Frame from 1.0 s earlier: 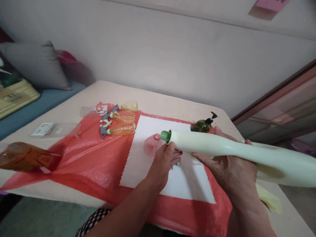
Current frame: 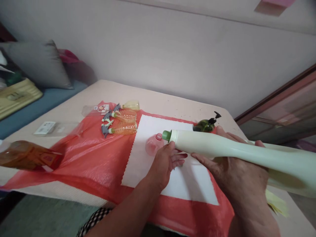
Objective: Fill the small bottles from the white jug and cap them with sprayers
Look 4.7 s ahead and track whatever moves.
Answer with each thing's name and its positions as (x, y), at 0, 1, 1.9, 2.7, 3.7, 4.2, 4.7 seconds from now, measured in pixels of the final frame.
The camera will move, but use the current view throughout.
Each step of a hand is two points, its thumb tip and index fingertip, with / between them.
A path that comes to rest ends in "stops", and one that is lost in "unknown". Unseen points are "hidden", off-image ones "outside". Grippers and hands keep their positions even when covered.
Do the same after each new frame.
right hand: (193, 153)/(218, 126) (193, 152)/(217, 125) (195, 152)/(218, 127) (195, 152)/(218, 127) (199, 151)/(221, 124) stops

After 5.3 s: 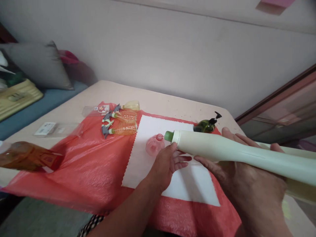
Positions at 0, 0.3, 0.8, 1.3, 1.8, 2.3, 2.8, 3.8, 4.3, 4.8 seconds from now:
white detergent jug with green spout: (254, 160) (254, 160) (254, 160) (254, 160) (255, 160) (250, 158) (294, 143) (191, 120) (194, 119) (194, 119)
pink translucent bottle: (154, 145) (154, 145) (154, 145) (154, 145) (154, 145) (154, 145) (154, 145) (154, 145) (157, 143) (166, 149)
grey and green trigger sprayer: hidden hidden hidden hidden hidden hidden (182, 162) (182, 162) (199, 149) hidden
left hand: (176, 142)/(185, 146) (176, 141)/(185, 146) (176, 141)/(185, 146) (176, 142)/(186, 146) (176, 141)/(185, 146) (177, 142)/(183, 147) (187, 148)/(185, 146) (156, 127)/(153, 127) (165, 149)/(156, 129) unknown
right hand: (200, 152)/(223, 125) (200, 152)/(224, 125) (201, 154)/(224, 126) (200, 154)/(224, 127) (199, 153)/(224, 126) (201, 154)/(223, 128) (315, 162)/outside (199, 128)/(194, 125) (191, 155)/(189, 152) (241, 150)/(246, 144)

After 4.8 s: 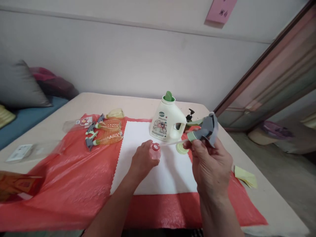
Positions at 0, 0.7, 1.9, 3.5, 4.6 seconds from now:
pink translucent bottle: (149, 150) (162, 155) (161, 155) (161, 156) (173, 187)
grey and green trigger sprayer: (206, 130) (154, 140) (164, 140) (167, 140) (189, 152)
right hand: (193, 139)/(197, 134) (162, 149)/(162, 142) (162, 146)/(163, 141) (159, 153)/(159, 143) (182, 166)/(167, 142)

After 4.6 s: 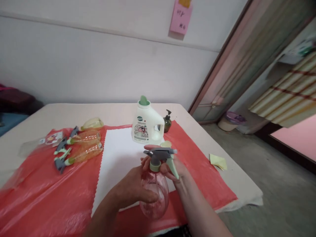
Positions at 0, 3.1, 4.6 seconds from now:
pink translucent bottle: (154, 194) (175, 123) (175, 123)
grey and green trigger sprayer: (160, 157) (181, 111) (181, 111)
yellow translucent bottle: (88, 153) (135, 149) hidden
grey and green trigger sprayer: (61, 164) (128, 126) (182, 128)
left hand: (157, 196)/(164, 174) (131, 159)/(130, 151) unknown
right hand: (160, 170)/(146, 147) (134, 161)/(142, 140) (187, 136)/(175, 135)

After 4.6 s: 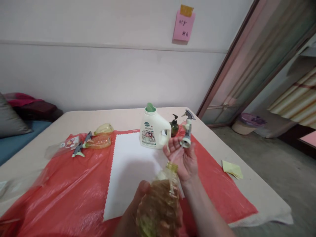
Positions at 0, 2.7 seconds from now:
white detergent jug with green spout: (154, 129) (203, 142)
grey and green trigger sprayer: (187, 134) (125, 157)
right hand: (192, 142)/(180, 140) (199, 139)/(202, 131)

